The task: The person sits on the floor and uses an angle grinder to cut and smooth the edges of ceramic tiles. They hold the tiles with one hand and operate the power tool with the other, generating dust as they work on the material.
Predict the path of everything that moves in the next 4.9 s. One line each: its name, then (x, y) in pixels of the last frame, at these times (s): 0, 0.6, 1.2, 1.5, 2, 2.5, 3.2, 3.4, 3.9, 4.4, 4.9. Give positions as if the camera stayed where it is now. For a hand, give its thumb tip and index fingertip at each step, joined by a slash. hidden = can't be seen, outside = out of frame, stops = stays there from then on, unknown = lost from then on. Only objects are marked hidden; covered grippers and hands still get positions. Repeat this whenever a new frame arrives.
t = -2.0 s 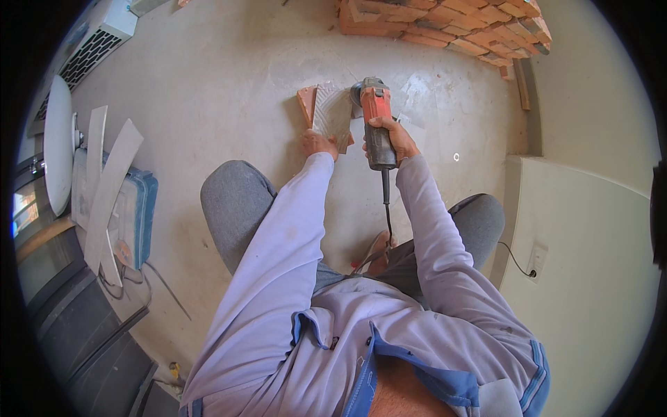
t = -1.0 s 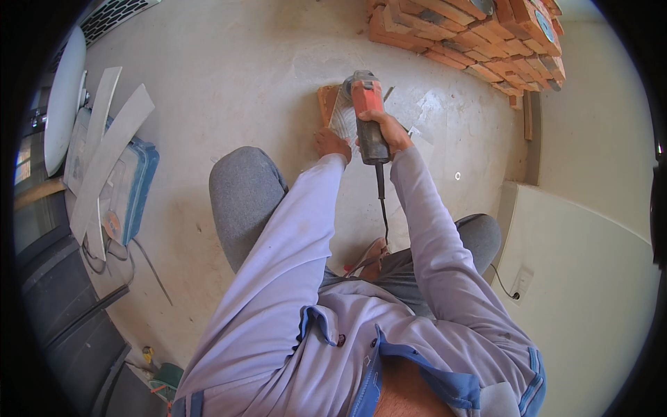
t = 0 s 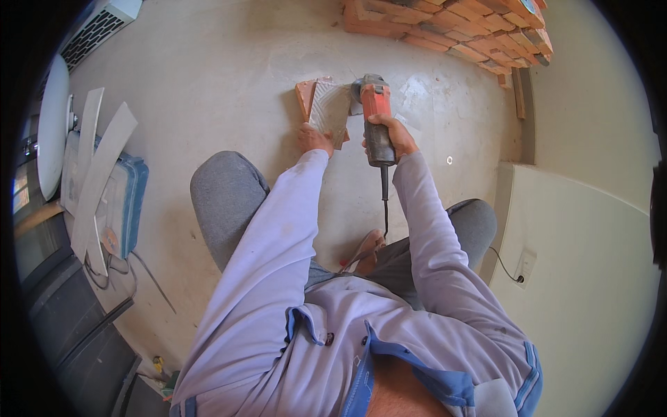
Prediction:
red and black angle grinder: (377, 116) (353, 105) (371, 113) (393, 122) (415, 142) (418, 161) (385, 147) stops
grey ribbed ceramic tile: (330, 113) (329, 110) (333, 111) (329, 109) (330, 109) (363, 148) stops
broken red brick: (306, 101) (306, 101) (306, 101) (306, 101) (318, 99) (347, 144) (341, 143) stops
left hand: (330, 133)/(307, 128) (336, 133)/(313, 127) (335, 133)/(309, 124) (342, 138)/(301, 111) (325, 134)/(306, 77) (370, 184)/(356, 146) (363, 171)/(320, 141) (361, 172)/(319, 144) (361, 165)/(317, 141) stops
right hand: (371, 118)/(368, 125) (345, 106)/(346, 115) (365, 114)/(363, 122) (389, 125)/(384, 132) (410, 150)/(402, 153) (416, 166)/(409, 166) (381, 154)/(378, 152) (379, 154)/(377, 154) (380, 152)/(376, 154) stops

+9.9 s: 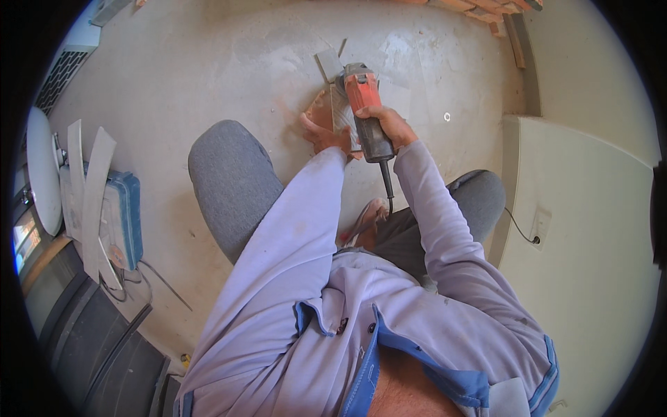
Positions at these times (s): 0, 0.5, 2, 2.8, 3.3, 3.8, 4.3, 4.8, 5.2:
red and black angle grinder: (366, 109) (382, 110) (394, 112) (395, 113) (392, 112) (395, 114) (390, 113) (384, 111) (383, 110)
right hand: (359, 114)/(357, 119) (376, 111)/(373, 122) (387, 115)/(383, 121) (389, 117)/(385, 124) (387, 114)/(381, 123) (390, 115)/(385, 123) (386, 113)/(380, 123) (381, 112)/(376, 121) (376, 109)/(372, 120)

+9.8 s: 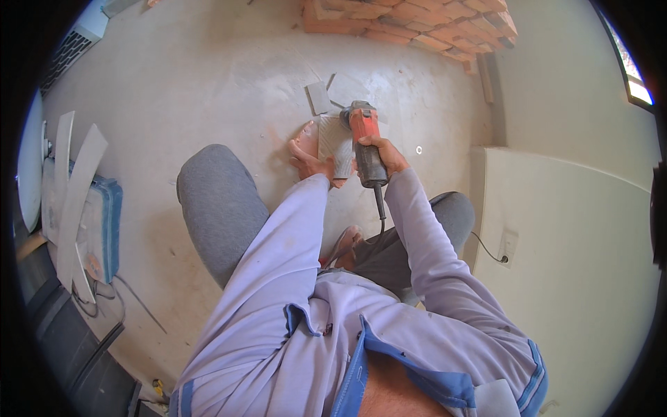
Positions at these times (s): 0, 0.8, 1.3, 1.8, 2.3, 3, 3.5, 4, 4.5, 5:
red and black angle grinder: (366, 141) (361, 138) (357, 137) (356, 135) (351, 135) (354, 137) stops
right hand: (362, 139)/(358, 150) (356, 135)/(353, 147) (352, 134)/(347, 148) (352, 131)/(348, 143) (345, 133)/(343, 143) (348, 134)/(345, 145) stops

